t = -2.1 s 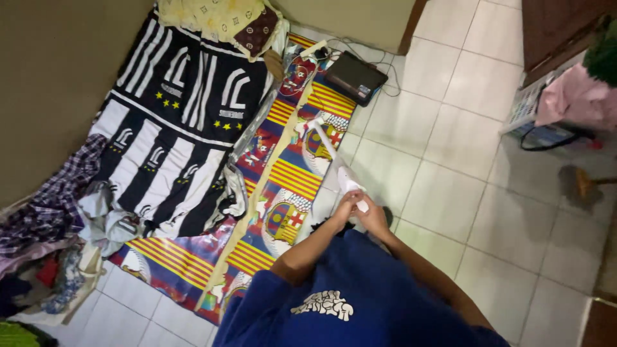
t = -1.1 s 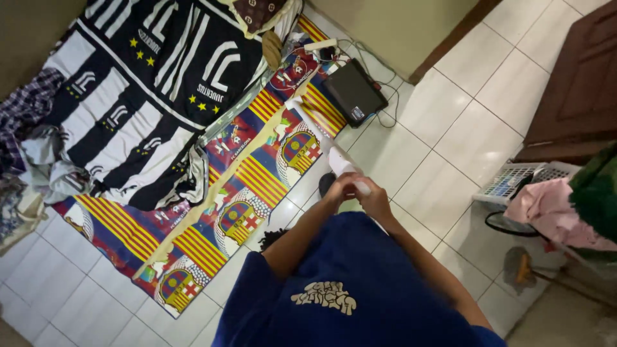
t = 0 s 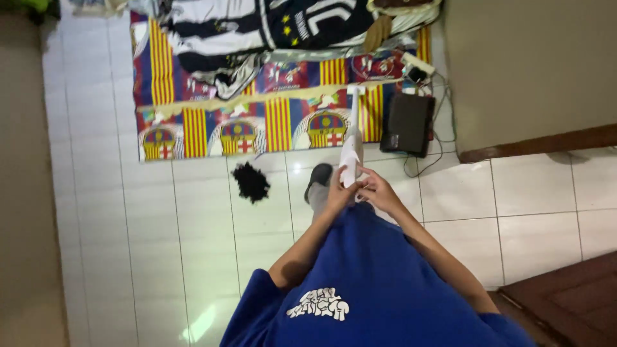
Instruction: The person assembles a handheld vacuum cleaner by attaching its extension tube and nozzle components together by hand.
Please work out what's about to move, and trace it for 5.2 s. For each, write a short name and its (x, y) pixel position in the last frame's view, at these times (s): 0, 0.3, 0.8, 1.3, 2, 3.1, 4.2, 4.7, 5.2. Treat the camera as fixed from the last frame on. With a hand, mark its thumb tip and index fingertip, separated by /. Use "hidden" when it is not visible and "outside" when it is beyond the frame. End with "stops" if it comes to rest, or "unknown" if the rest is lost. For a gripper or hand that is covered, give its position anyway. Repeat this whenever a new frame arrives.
white handheld stick vacuum cleaner: (352, 149) (338, 175) (303, 200) (255, 167) (254, 106) (212, 196) (172, 151) (127, 168) (111, 138)
left hand: (359, 183)/(347, 166) (337, 203)/(324, 190) (290, 224)/(284, 213) (243, 194)/(243, 181) (248, 129)/(251, 122) (196, 226)/(190, 216) (159, 172)/(151, 163) (80, 188)/(80, 184) (83, 162)/(82, 157)
right hand: (360, 191)/(358, 169) (355, 190)/(351, 192) (312, 184)/(304, 209) (276, 151)/(268, 164) (259, 96)/(256, 108) (221, 185)/(227, 201) (180, 136)/(184, 149) (145, 163)/(165, 177) (126, 132)/(142, 145)

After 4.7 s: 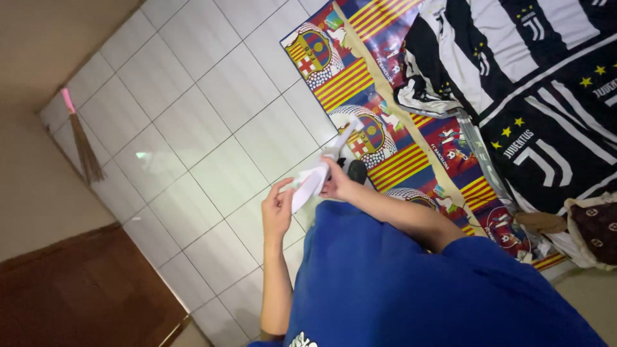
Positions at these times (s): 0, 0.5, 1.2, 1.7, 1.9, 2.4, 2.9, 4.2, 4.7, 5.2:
white handheld stick vacuum cleaner: (319, 170) (338, 130) (261, 72) (246, 29) (264, 3) outside outside outside outside outside
left hand: (292, 190)/(293, 180) (311, 155)/(314, 145) (216, 71)/(222, 65) (190, 37)/(197, 32) (219, 11)/(226, 6) outside outside outside outside outside
right hand: (324, 158)/(317, 172) (345, 122)/(336, 133) (277, 71)/(267, 86) (259, 40)/(255, 56) (278, 6)/(274, 22) outside outside outside outside outside

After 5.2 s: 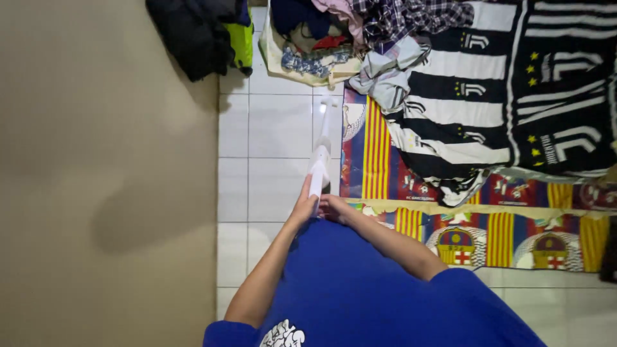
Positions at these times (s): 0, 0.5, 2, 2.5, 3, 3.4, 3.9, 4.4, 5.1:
white handheld stick vacuum cleaner: (320, 161) (320, 135) (222, 140) (190, 162) (204, 144) (205, 160) (224, 199) (253, 275) outside
left hand: (315, 197)/(309, 176) (322, 160)/(318, 142) (228, 158)/(229, 154) (200, 184)/(200, 184) (224, 162)/(224, 157) (225, 185)/(227, 179) (239, 219)/(238, 212) (261, 298)/(261, 291) outside
right hand: (317, 196)/(314, 201) (314, 162)/(314, 167) (235, 167)/(233, 177) (208, 189)/(209, 193) (227, 194)/(224, 179) (231, 211)/(231, 199) (251, 231)/(249, 235) (272, 301)/(267, 308) outside

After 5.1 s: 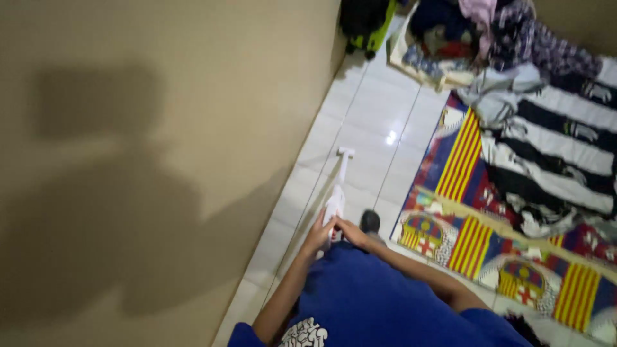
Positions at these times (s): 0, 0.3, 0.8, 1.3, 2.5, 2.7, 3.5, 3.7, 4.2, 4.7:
white handheld stick vacuum cleaner: (335, 202) (311, 240) (338, 232) (390, 205) (445, 110) (447, 94) (459, 87) (466, 78) (473, 87) (471, 143)
left hand: (334, 218)/(330, 208) (308, 281)/(309, 255) (329, 277)/(334, 248) (382, 235)/(384, 229) (434, 122)/(434, 135) (439, 104)/(436, 116) (458, 98)/(458, 112) (451, 101)/(444, 113) (458, 93)/(463, 98) (467, 154)/(472, 157)
right hand: (332, 215)/(325, 224) (302, 261)/(298, 265) (325, 259)/(320, 265) (382, 227)/(372, 228) (442, 136)/(436, 141) (442, 114)/(436, 121) (457, 112)/(453, 120) (461, 98)/(457, 108) (469, 107)/(462, 117) (466, 167)/(462, 171)

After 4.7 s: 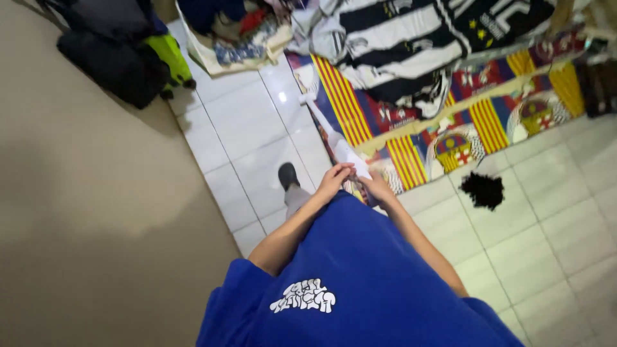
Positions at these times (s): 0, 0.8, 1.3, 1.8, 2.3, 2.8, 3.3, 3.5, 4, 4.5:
white handheld stick vacuum cleaner: (344, 152) (372, 215) (365, 277) (374, 333) outside outside outside outside outside outside
left hand: (349, 168)/(356, 164) (363, 239)/(366, 231) (340, 306)/(345, 297) outside/(382, 336) outside outside outside outside outside outside
right hand: (358, 177)/(358, 178) (377, 236)/(378, 220) (372, 305)/(373, 288) outside outside outside outside outside outside outside

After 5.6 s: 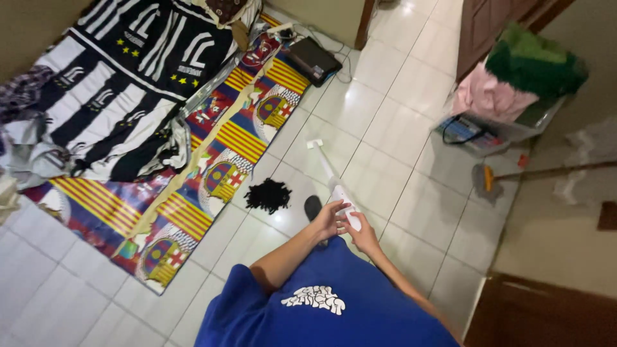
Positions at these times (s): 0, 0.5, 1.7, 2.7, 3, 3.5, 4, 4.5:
white handheld stick vacuum cleaner: (340, 195) (340, 128) (357, 95) (414, 179) (398, 162) (319, 88) (292, 85) (276, 132)
left hand: (341, 201)/(349, 205) (343, 139)/(350, 143) (372, 106)/(376, 114) (461, 169)/(429, 175) (452, 151)/(417, 156) (350, 86)/(329, 88) (312, 81)/(296, 89) (285, 120)/(274, 126)
right hand: (346, 225)/(351, 215) (347, 151)/(350, 142) (375, 98)/(369, 104) (388, 176)/(395, 192) (375, 163)/(377, 176) (310, 91)/(309, 103) (289, 86)/(289, 96) (270, 139)/(280, 154)

